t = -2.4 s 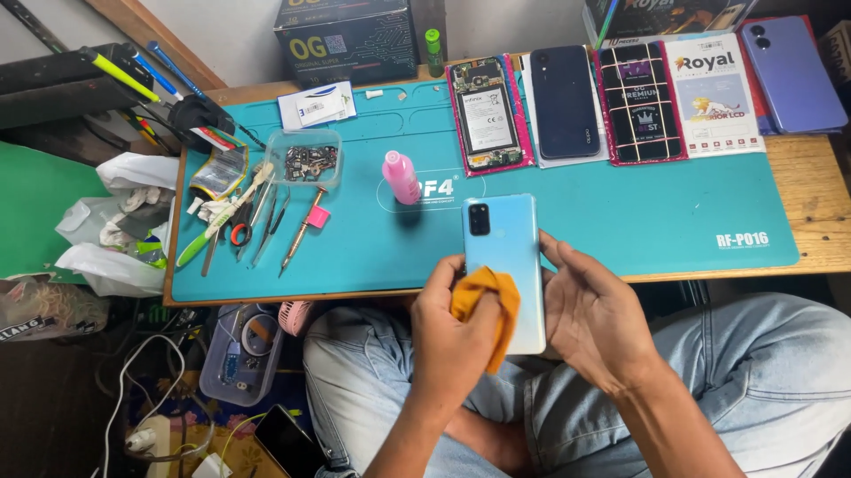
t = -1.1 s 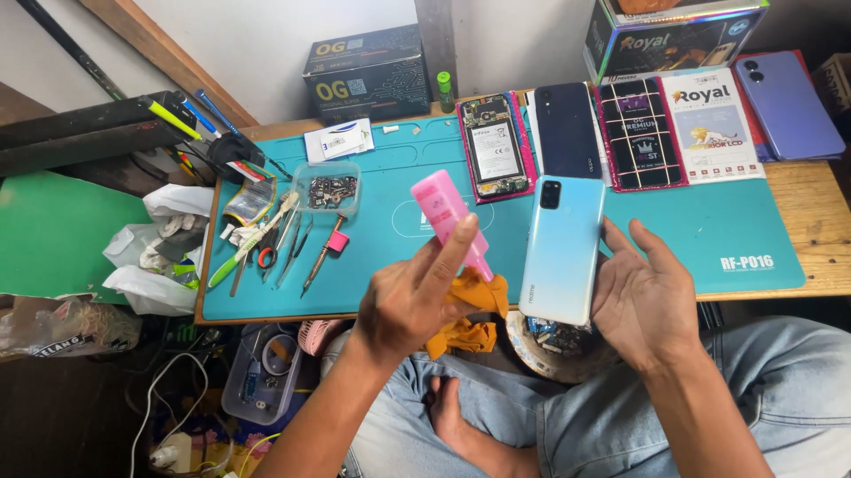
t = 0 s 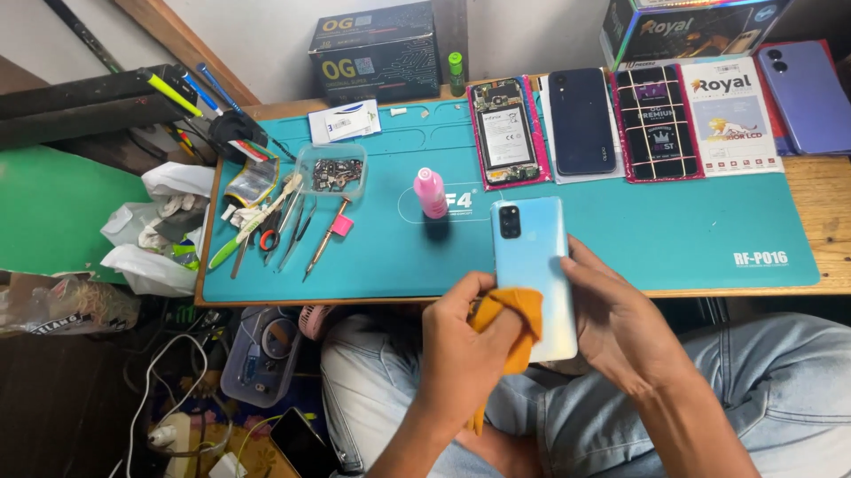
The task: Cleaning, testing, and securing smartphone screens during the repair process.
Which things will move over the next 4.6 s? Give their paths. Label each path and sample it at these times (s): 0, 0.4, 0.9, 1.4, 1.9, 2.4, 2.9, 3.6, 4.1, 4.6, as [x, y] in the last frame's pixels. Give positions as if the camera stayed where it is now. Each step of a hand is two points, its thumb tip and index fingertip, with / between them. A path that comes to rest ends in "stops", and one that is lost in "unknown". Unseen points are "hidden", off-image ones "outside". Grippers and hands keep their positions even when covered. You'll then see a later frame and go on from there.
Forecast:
light blue smartphone: [535, 279] [527, 293] [511, 328] [514, 348] [512, 341] [516, 291] [519, 300] [516, 337] [517, 328] [533, 319]
orange cloth: [509, 325] [501, 313] [480, 303] [481, 303] [489, 310] [522, 358] [492, 340] [464, 324] [426, 309] [430, 271]
left hand: [514, 316]/[513, 298] [508, 314]/[504, 311] [492, 287]/[469, 242] [502, 290]/[476, 293] [510, 314]/[482, 275] [534, 365]/[502, 312] [493, 336]/[483, 313] [458, 299]/[473, 297] [415, 275]/[430, 262] [406, 189]/[425, 195]
right hand: [567, 269]/[536, 235] [555, 279]/[531, 248] [535, 311]/[505, 276] [519, 328]/[490, 296] [537, 329]/[503, 289] [553, 282]/[535, 254] [553, 287]/[530, 259] [538, 312]/[508, 285] [548, 305]/[524, 281] [566, 301]/[548, 277]

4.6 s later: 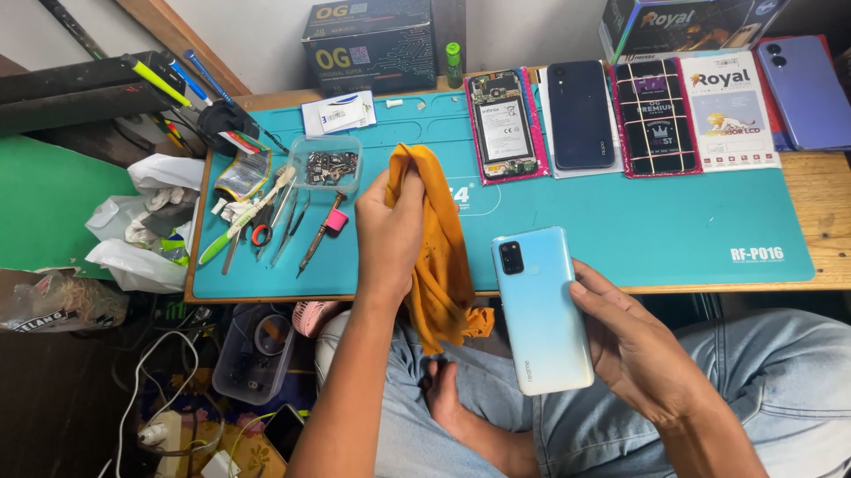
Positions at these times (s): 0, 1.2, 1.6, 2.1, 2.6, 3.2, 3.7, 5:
light blue smartphone: [543, 311] [560, 277] [575, 266] [542, 260] [533, 260] [525, 321] [512, 338] [497, 307]
orange cloth: [439, 259] [431, 258] [432, 269] [523, 344] [519, 332] [489, 336] [504, 301] [518, 341]
left hand: [416, 172]/[435, 179] [406, 158]/[414, 195] [392, 190]/[378, 187] [539, 344]/[527, 321] [534, 338]/[525, 318] [476, 296]/[485, 283] [526, 304]/[477, 270] [532, 321]/[477, 260]
right hand: [579, 293]/[558, 267] [613, 252]/[584, 240] [630, 243]/[600, 226] [588, 258]/[568, 223] [579, 264]/[563, 231] [556, 297]/[528, 274] [550, 320]/[508, 284] [577, 284]/[506, 282]

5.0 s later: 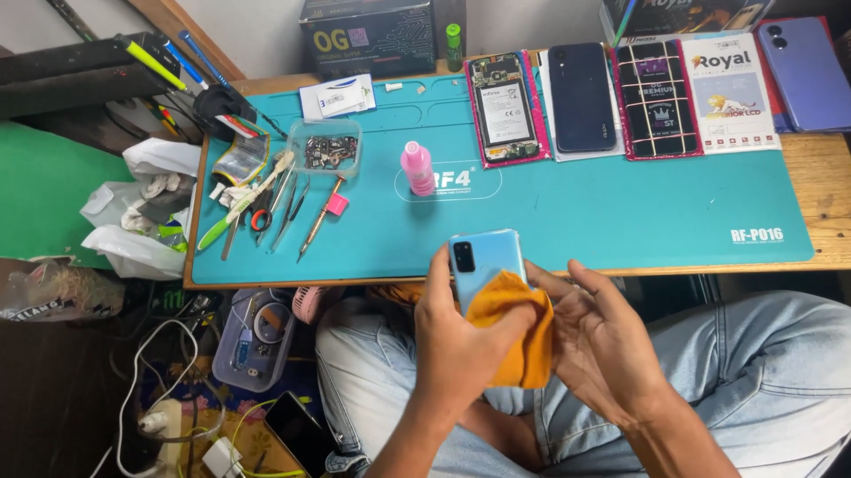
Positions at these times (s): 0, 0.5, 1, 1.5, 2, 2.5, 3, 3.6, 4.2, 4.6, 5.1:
light blue smartphone: [495, 295] [519, 333] [525, 265] [544, 278] [536, 295] [508, 315] [512, 317] [533, 317] [582, 266] [571, 275] [568, 258]
orange cloth: [516, 328] [470, 321] [511, 337] [511, 342] [508, 347] [483, 312] [454, 275] [439, 307] [441, 306] [454, 301] [470, 291]
left hand: [529, 308]/[474, 248] [475, 264]/[476, 272] [550, 350]/[512, 281] [536, 351]/[517, 304] [518, 337]/[506, 334] [515, 304]/[463, 229] [459, 269]/[458, 254] [444, 275]/[470, 252] [471, 336]/[469, 336] [460, 323]/[446, 317] [557, 326]/[538, 280]
right hand: [574, 270]/[503, 270] [522, 322]/[495, 285] [561, 264]/[546, 230] [571, 273]/[549, 232] [558, 282]/[537, 243] [512, 336]/[498, 272] [506, 335]/[494, 289] [551, 327]/[529, 284] [618, 282]/[593, 240] [653, 265]/[591, 242] [636, 273]/[587, 238]

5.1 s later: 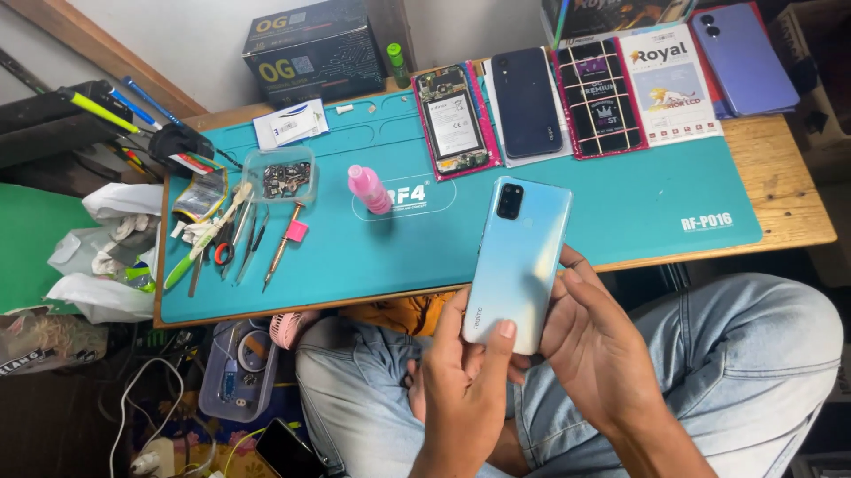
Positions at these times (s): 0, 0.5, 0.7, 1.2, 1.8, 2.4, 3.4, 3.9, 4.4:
light blue smartphone: [516, 264] [541, 282] [548, 286] [539, 248] [539, 241] [539, 262] [520, 282] [520, 276] [536, 237]
left hand: [510, 331]/[492, 287] [556, 373]/[532, 315] [545, 380]/[541, 331] [452, 267]/[453, 297] [578, 324]/[514, 277] [512, 317]/[519, 282] [491, 319]/[498, 291] [500, 325]/[493, 292] [432, 276]/[425, 267]
right hand: [575, 275]/[534, 243] [547, 303]/[522, 250] [576, 283]/[500, 275] [585, 237]/[503, 236] [580, 232]/[497, 231] [567, 244]/[505, 243] [555, 257]/[509, 246] [564, 239]/[506, 249] [579, 219]/[520, 209]

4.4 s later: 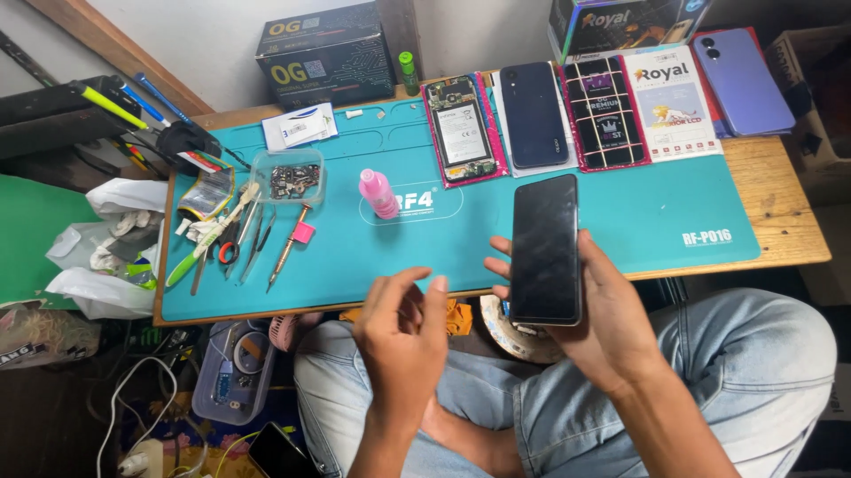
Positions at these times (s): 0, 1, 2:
light blue smartphone: [545, 250] [558, 239] [572, 239]
small pink bottle cap: [302, 232] [351, 175] [367, 173]
left hand: [440, 285]/[433, 276] [355, 188]/[352, 153] [372, 195]/[359, 163]
right hand: [587, 233]/[527, 220] [561, 241]/[578, 212] [437, 251]/[447, 185]

